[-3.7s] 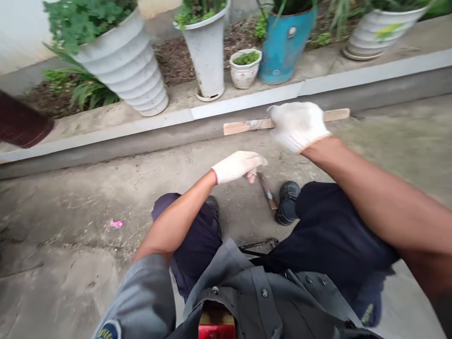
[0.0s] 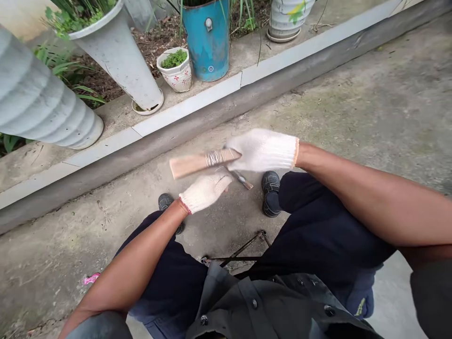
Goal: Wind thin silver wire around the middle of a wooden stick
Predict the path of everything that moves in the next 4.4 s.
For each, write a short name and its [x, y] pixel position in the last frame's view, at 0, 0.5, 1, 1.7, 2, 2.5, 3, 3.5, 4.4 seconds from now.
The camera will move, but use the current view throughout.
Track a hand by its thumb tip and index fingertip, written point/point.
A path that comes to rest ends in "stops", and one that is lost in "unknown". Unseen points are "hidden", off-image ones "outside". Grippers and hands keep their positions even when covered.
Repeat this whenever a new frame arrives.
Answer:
long wooden stick wound with silver wire: [226, 155] [228, 154] [230, 152] hidden hidden hidden [225, 149] [235, 146] [250, 142]
short wooden wire spool stick: [239, 177] [261, 175] [261, 175] [261, 175] [261, 175] [261, 175] [263, 175] [266, 182] [264, 183]
left hand: [230, 177]/[228, 190] [228, 182]/[221, 190] [232, 182]/[227, 193] [224, 182]/[222, 187] [231, 180]/[226, 192] [220, 181]/[216, 188] [220, 170]/[219, 188] [212, 186]/[208, 197] [219, 181]/[220, 187]

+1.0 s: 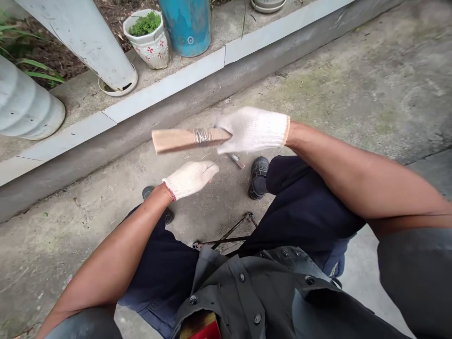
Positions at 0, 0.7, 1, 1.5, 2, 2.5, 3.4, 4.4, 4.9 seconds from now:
long wooden stick wound with silver wire: [215, 137] hidden hidden hidden [209, 133] [219, 130] [235, 125] [238, 132] [207, 142]
short wooden wire spool stick: [236, 160] [236, 160] [236, 160] [236, 160] [249, 158] [252, 166] [250, 167] [253, 172] [252, 176]
left hand: [218, 168]/[213, 179] [210, 169]/[208, 174] [217, 166]/[212, 179] [206, 168]/[203, 176] [205, 156]/[205, 175] [198, 173]/[194, 186] [204, 168]/[206, 174] [205, 168]/[205, 177] unknown

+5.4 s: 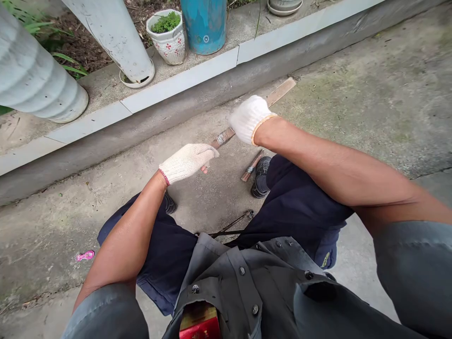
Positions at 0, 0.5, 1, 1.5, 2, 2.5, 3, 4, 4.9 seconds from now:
long wooden stick wound with silver wire: [246, 121] [207, 123] [248, 114] [205, 126] [241, 122] [209, 133] [240, 108] [234, 137] [235, 134]
short wooden wire spool stick: [252, 165] [250, 166] [250, 170] [247, 169] [248, 173] [248, 173] [243, 174] [247, 178] [245, 179]
left hand: [214, 154]/[217, 160] [209, 139]/[213, 151] [208, 151]/[213, 155] [205, 139]/[210, 149] [206, 153]/[209, 160] [206, 140]/[207, 151] [210, 156]/[215, 160] [201, 147]/[205, 153] [199, 144]/[201, 152]
right hand: [225, 131]/[233, 130] [212, 137]/[218, 131] [238, 124]/[241, 124] [211, 135]/[215, 131] [225, 132]/[234, 133] [217, 140]/[219, 137] [230, 116]/[232, 121] [240, 141]/[237, 143] [238, 140]/[236, 142]

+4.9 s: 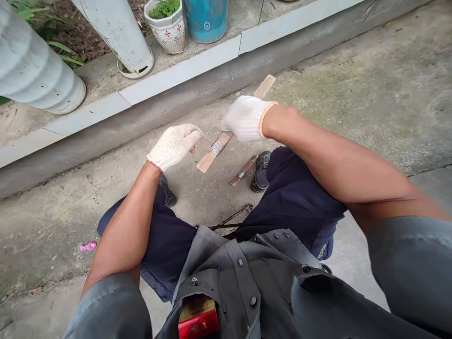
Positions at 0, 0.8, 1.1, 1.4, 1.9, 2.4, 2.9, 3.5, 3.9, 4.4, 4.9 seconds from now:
long wooden stick wound with silver wire: [234, 126] [241, 119] [226, 135] [211, 96] [233, 134] [202, 85] [232, 97] [215, 104] [241, 95] [212, 104] [233, 113]
short wooden wire spool stick: [244, 170] [244, 170] [244, 170] [244, 172] [240, 172] [245, 182] [246, 177] stops
left hand: [198, 136]/[200, 144] [201, 139]/[202, 148] [200, 135]/[202, 143] [210, 138]/[215, 146] [203, 140]/[203, 150] [205, 127]/[208, 139] [214, 134]/[214, 144] [219, 141]/[221, 152] [213, 138]/[214, 148] [218, 137]/[219, 149] [201, 133]/[199, 145]
right hand: [238, 132]/[236, 134] [238, 128]/[239, 130] [237, 134]/[237, 133] [222, 101]/[218, 99] [240, 133]/[240, 137] [201, 95]/[207, 88] [220, 106]/[229, 106] [220, 109]/[223, 109] [232, 104]/[237, 104] [214, 115]/[220, 111] [235, 117]/[235, 120]

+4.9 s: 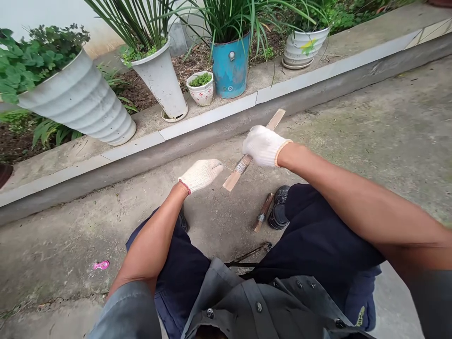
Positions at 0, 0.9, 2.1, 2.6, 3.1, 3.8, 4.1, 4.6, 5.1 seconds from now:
long wooden stick wound with silver wire: [253, 152] [250, 157] [240, 159] [259, 152] [241, 164] [251, 153] [241, 159] [259, 142] [234, 150]
left hand: [224, 167]/[221, 176] [227, 172]/[224, 183] [230, 166]/[229, 173] [233, 177]/[235, 184] [223, 167]/[221, 176] [224, 171]/[221, 179] [231, 168]/[231, 177] [227, 174]/[228, 181] [226, 164]/[228, 173]
right hand: [255, 155]/[254, 157] [251, 158]/[251, 161] [247, 168]/[249, 165] [259, 156]/[258, 157] [248, 169]/[247, 167] [254, 155]/[254, 158] [246, 164]/[246, 163] [250, 146]/[257, 146] [238, 161]/[240, 158]

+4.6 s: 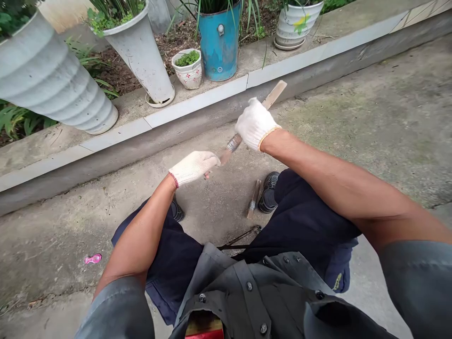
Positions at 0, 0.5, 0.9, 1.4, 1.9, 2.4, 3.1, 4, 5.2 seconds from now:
long wooden stick wound with silver wire: [249, 127] [224, 136] [246, 126] [223, 137] [250, 132] [223, 119] [234, 153] [240, 149] [227, 178]
left hand: [217, 161]/[218, 168] [216, 150]/[218, 160] [218, 159]/[220, 167] [218, 151]/[221, 159] [216, 159]/[218, 166] [219, 152]/[222, 162] [203, 152]/[204, 160] [206, 153]/[206, 161] [222, 195]/[231, 206]
right hand: [240, 132]/[247, 132] [228, 147]/[230, 144] [242, 130]/[246, 133] [227, 145]/[231, 143] [246, 137]/[249, 140] [228, 133]/[234, 127] [245, 149]/[243, 151] [249, 151]/[248, 152] [240, 189]/[241, 181]

